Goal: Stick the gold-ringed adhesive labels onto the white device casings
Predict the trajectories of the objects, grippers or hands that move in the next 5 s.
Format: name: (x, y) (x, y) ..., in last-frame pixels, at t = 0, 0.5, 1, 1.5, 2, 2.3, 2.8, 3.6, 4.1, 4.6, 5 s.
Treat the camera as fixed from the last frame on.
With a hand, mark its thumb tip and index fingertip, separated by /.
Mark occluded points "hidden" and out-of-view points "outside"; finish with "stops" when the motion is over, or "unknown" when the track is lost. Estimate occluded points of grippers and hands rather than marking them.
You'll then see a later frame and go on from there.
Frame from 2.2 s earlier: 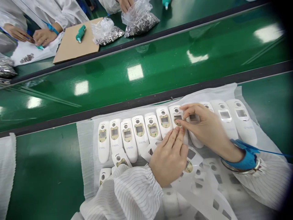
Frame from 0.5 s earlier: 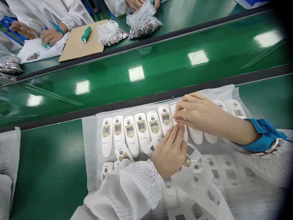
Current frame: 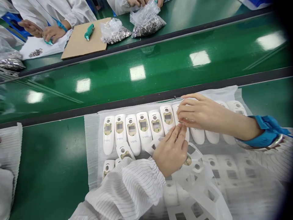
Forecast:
gold-ringed adhesive label: (188, 116) (193, 115) (204, 134) (182, 125) (198, 113) (183, 115) (182, 116) stops
white label backing sheet: (197, 182) (197, 183) (204, 175) stops
left hand: (184, 144)/(183, 140) (185, 144)/(183, 139) (203, 147)/(192, 139) (182, 135)/(183, 137) (188, 143)/(176, 132) (184, 144)/(184, 131) (183, 142)/(184, 127) (183, 141)/(184, 127) (183, 139)/(182, 124) (184, 138)/(181, 122) (185, 138)/(180, 122)
right hand: (181, 119)/(183, 123) (194, 115)/(194, 117) (200, 129)/(202, 136) (202, 126)/(201, 123) (200, 115)/(201, 121) (189, 114)/(189, 120) (187, 115)/(188, 122) stops

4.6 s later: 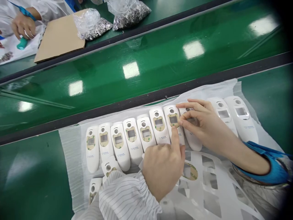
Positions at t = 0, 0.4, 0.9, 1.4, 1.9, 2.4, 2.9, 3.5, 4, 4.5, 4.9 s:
left hand: (179, 146)/(174, 127) (180, 146)/(174, 127) (178, 147)/(173, 128) (178, 147)/(173, 127) (179, 146)/(172, 125) (178, 144)/(171, 121) (179, 142)/(170, 119) (178, 141)/(170, 116) (179, 140)/(171, 116) (177, 152)/(170, 126) (174, 154)/(169, 130)
right hand: (181, 119)/(181, 126) (181, 120)/(182, 125) (185, 119)/(186, 122) (174, 113)/(179, 116) (174, 113)/(179, 117) (175, 112)/(179, 117) (174, 113)/(180, 117) (184, 110)/(182, 114) (181, 118)/(177, 118) (186, 124)/(181, 121) (180, 128)/(173, 126)

